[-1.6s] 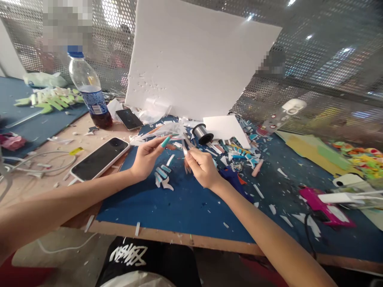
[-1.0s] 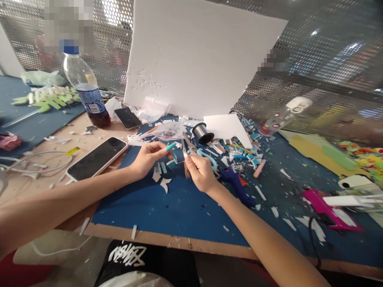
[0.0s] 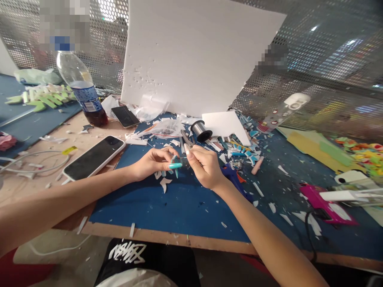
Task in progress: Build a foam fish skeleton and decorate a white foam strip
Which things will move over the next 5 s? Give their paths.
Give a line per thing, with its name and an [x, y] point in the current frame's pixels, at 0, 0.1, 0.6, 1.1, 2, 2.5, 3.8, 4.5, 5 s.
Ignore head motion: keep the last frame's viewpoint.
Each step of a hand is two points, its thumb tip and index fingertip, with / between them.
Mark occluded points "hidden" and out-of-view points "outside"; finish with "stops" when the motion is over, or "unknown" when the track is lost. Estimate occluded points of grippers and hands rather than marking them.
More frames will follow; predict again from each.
white foam fish skeleton on fishing line: [164, 175] [164, 174] [164, 176] [164, 184] [165, 178] stops
dark blue hot glue gun: [234, 178] [234, 178] [234, 178] [234, 178] [231, 173] [248, 149] [209, 156] stops
left hand: [175, 167]/[171, 166] [174, 163]/[171, 164] [175, 169]/[172, 170] [178, 174]/[174, 174] [176, 160]/[171, 161] stops
right hand: [188, 152]/[198, 169] [187, 155]/[198, 171] [182, 153]/[193, 169] [175, 158]/[184, 171] [231, 177]/[243, 175] [243, 150]/[233, 154] [198, 161]/[207, 172] [199, 163]/[201, 167] [199, 163]/[207, 171]

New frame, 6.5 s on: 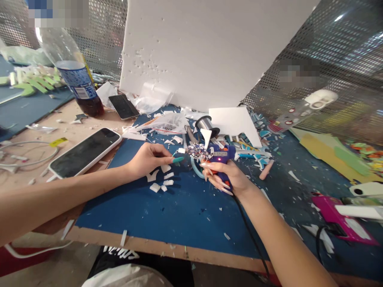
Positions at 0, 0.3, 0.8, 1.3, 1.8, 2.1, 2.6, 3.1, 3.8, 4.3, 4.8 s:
white foam fish skeleton on fishing line: [165, 178] [165, 178] [165, 177] [165, 178] [165, 178] [165, 178] [165, 179] [165, 177] [165, 177] [162, 185] [163, 187]
dark blue hot glue gun: [220, 159] [219, 160] [220, 160] [219, 161] [221, 158] [219, 159] [222, 157] [223, 158] [229, 156] [247, 169] [246, 183]
right hand: [203, 164]/[210, 175] [204, 165]/[207, 176] [205, 164]/[209, 174] [205, 164]/[208, 175] [205, 162]/[208, 172] [204, 163]/[206, 175] [205, 161]/[208, 173] [207, 162]/[208, 174] [212, 158]/[212, 170] [228, 171]/[259, 170] [202, 156]/[196, 153]

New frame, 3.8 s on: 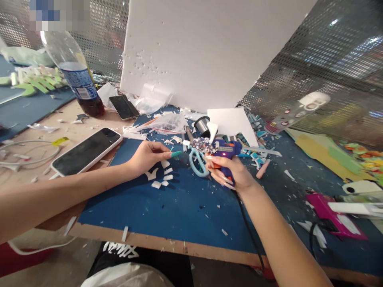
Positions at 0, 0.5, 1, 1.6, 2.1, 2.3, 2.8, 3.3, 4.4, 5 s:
white foam fish skeleton on fishing line: [165, 175] [162, 183] [163, 185] [163, 183] [164, 171] [165, 169] [169, 170] [167, 173] stops
dark blue hot glue gun: [226, 154] [244, 168] [241, 179] stops
left hand: [176, 155]/[170, 156] [176, 159]/[171, 160] [175, 161]/[170, 164] [176, 160]/[173, 162] [176, 164]/[172, 163] [177, 159]/[171, 160] [177, 160]/[173, 161] [178, 165]/[169, 168] [177, 170]/[169, 172] [177, 172]/[170, 172]
right hand: [210, 157]/[211, 168] [226, 170]/[255, 169] [200, 155]/[195, 152] [171, 153]/[170, 147] [184, 146]/[184, 144] [185, 145]/[185, 143] [186, 143]/[188, 149] [181, 149]/[184, 143] [178, 154]/[181, 145] [177, 155]/[179, 146]

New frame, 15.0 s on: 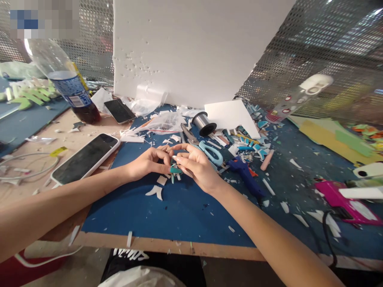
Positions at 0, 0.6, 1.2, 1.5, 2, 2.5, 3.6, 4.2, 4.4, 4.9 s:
left hand: [176, 170]/[166, 172] [176, 171]/[165, 173] [176, 171]/[166, 172] [176, 171]/[166, 172] [175, 172]/[167, 173] [176, 169]/[170, 171] [174, 160]/[168, 162] stops
right hand: [174, 156]/[175, 151] [174, 156]/[175, 152] [173, 157]/[175, 151] [174, 157]/[176, 151] [176, 154]/[177, 151] [178, 149]/[178, 150] [206, 149]/[185, 144] [196, 165]/[174, 149] [196, 132]/[181, 120] [204, 227]/[168, 172]

